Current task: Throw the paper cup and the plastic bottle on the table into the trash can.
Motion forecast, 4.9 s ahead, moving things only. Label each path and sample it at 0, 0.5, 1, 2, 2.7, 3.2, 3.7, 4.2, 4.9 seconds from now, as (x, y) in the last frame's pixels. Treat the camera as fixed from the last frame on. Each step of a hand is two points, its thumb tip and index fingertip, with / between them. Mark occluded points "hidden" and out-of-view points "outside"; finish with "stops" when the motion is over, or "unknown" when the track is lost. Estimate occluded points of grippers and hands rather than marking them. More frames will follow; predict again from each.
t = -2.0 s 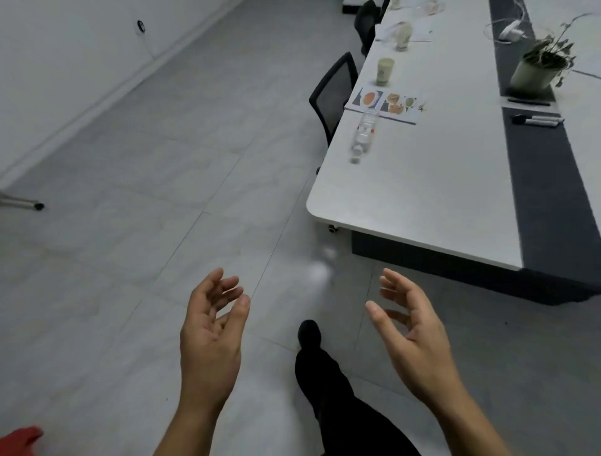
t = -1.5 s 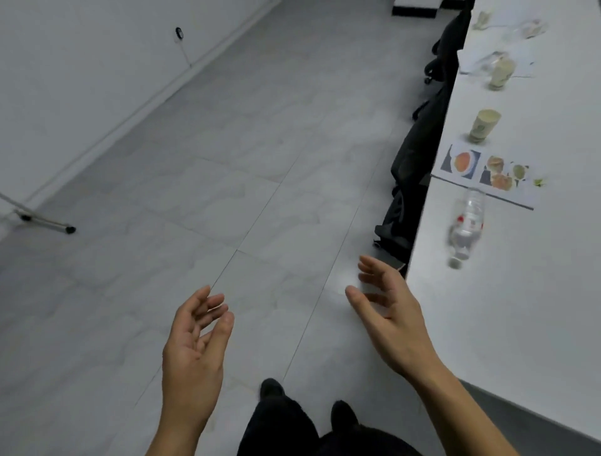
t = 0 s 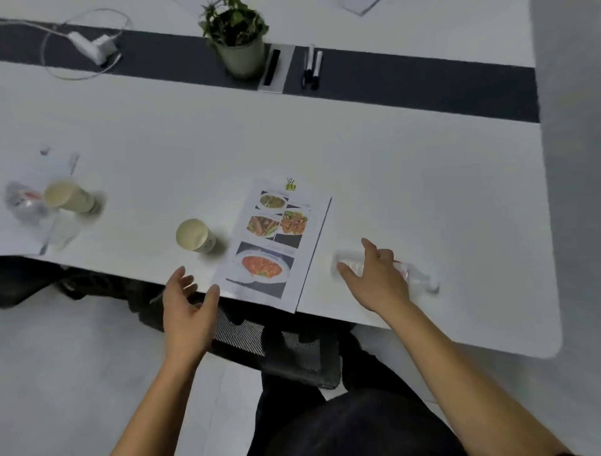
white paper cup: (196, 236) (205, 237) (197, 246) outside outside outside outside outside outside
clear plastic bottle with red and white label: (390, 272) (374, 269) (359, 272) outside outside outside outside outside outside
left hand: (216, 285)/(184, 267) (220, 240)/(198, 216) (211, 251)/(187, 220) outside outside outside outside outside outside
right hand: (340, 261)/(364, 237) (309, 263)/(325, 275) (332, 288)/(378, 245) outside outside outside outside outside outside

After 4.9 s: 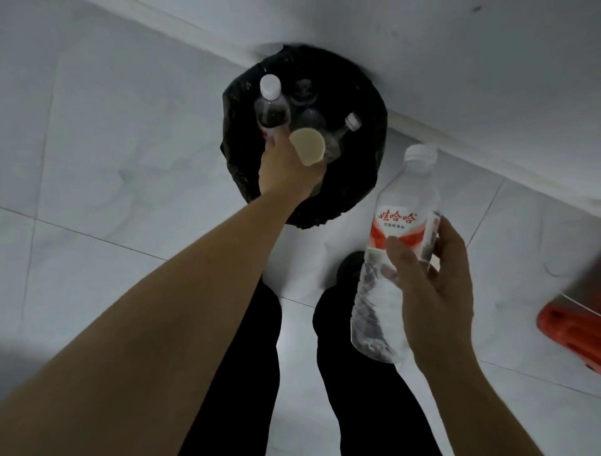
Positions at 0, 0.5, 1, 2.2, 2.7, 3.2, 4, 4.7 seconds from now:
white paper cup: (308, 148) (284, 182) stops
clear plastic bottle with red and white label: (394, 252) (368, 155) (337, 152) stops
left hand: (327, 162)/(289, 132) (277, 218)/(256, 194) (200, 240)/(178, 190) unknown
right hand: (394, 238)/(425, 211) (347, 170)/(388, 159) (353, 212)/(373, 178) unknown

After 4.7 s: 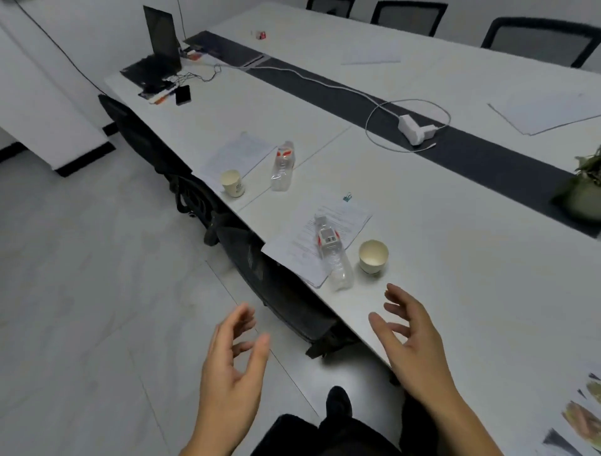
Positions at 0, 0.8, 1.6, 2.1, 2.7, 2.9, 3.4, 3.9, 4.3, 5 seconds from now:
white paper cup: (373, 257) (373, 257) (426, 344) outside hidden hidden hidden hidden hidden hidden
clear plastic bottle with red and white label: (332, 251) (330, 252) (348, 216) outside hidden hidden hidden hidden hidden hidden
left hand: (268, 334)/(251, 306) (347, 231)/(322, 245) (351, 214)/(365, 195) outside unknown
right hand: (374, 317)/(386, 286) (356, 250)/(407, 248) (401, 324)/(452, 350) outside unknown

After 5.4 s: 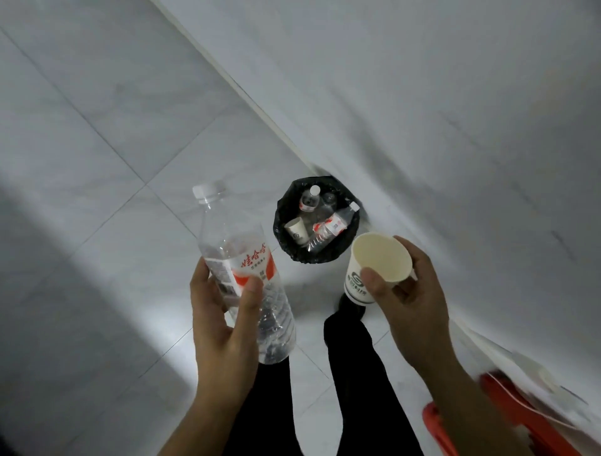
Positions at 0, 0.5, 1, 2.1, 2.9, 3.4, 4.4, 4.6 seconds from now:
white paper cup: (377, 267) (293, 205) (298, 215) (298, 215) hidden hidden hidden hidden
clear plastic bottle with red and white label: (245, 276) (235, 247) (286, 209) (178, 434) hidden hidden hidden hidden
left hand: (253, 280)/(224, 246) (242, 244)/(227, 231) (291, 213)/(275, 201) unknown
right hand: (366, 276)/(388, 240) (285, 207)/(302, 199) (318, 237)/(326, 223) (231, 334)/(239, 194) unknown

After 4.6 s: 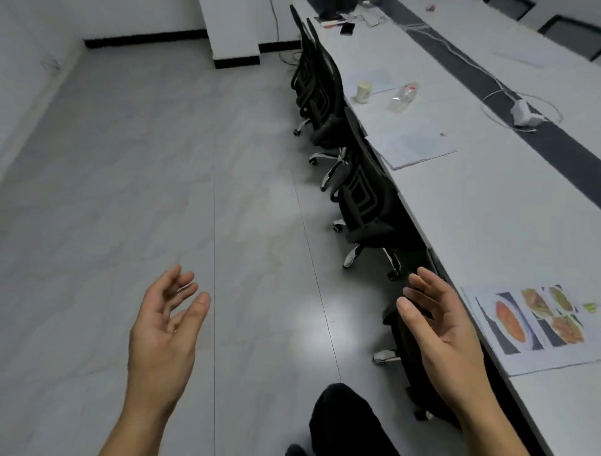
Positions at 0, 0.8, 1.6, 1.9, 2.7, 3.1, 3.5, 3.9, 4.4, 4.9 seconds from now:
white paper cup: (363, 91) (363, 91) (363, 91) (363, 91) outside (350, 4) (304, 57) (293, 103) (375, 290) hidden
clear plastic bottle with red and white label: (404, 97) (404, 97) (404, 97) (404, 97) (394, 42) (316, 45) (218, 118) (207, 181) (163, 439) hidden
left hand: (203, 297)/(183, 264) (258, 73)/(252, 58) (361, 52)/(362, 46) (365, 91)/(375, 79) outside (340, 8)/(365, 3) (291, 68)/(316, 56) (275, 109)/(314, 107) (341, 286)/(417, 311) outside
right hand: (405, 310)/(415, 269) (333, 72)/(343, 63) (387, 65)/(402, 67) (393, 82)/(421, 87) (377, 33)/(394, 38) (303, 35)/(306, 38) (227, 101)/(215, 108) (216, 145)/(204, 174) (204, 342)/(163, 411) unknown

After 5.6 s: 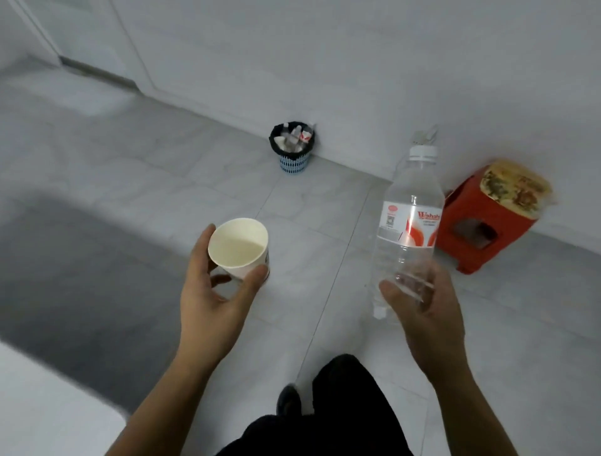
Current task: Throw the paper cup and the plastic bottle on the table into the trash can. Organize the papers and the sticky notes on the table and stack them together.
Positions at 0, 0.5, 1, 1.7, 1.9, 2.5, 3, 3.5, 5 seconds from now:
white paper cup: (240, 249) (292, 56) (262, 25) (277, 114) (277, 122) (280, 129) (280, 129) (280, 129) hidden
clear plastic bottle with red and white label: (408, 231) (365, 66) (313, 44) (305, 127) (302, 135) (302, 141) (302, 141) (302, 141) hidden
left hand: (261, 272)/(216, 225) (306, 69)/(273, 57) (272, 30)/(252, 30) (282, 117)/(270, 113) (283, 126)/(272, 119) (273, 106)/(266, 106) outside (256, 18)/(231, 26) outside
right hand: (378, 285)/(406, 259) (355, 76)/(369, 73) (302, 43)/(315, 39) (296, 124)/(302, 124) (295, 134)/(306, 129) (293, 108)/(302, 106) outside outside outside

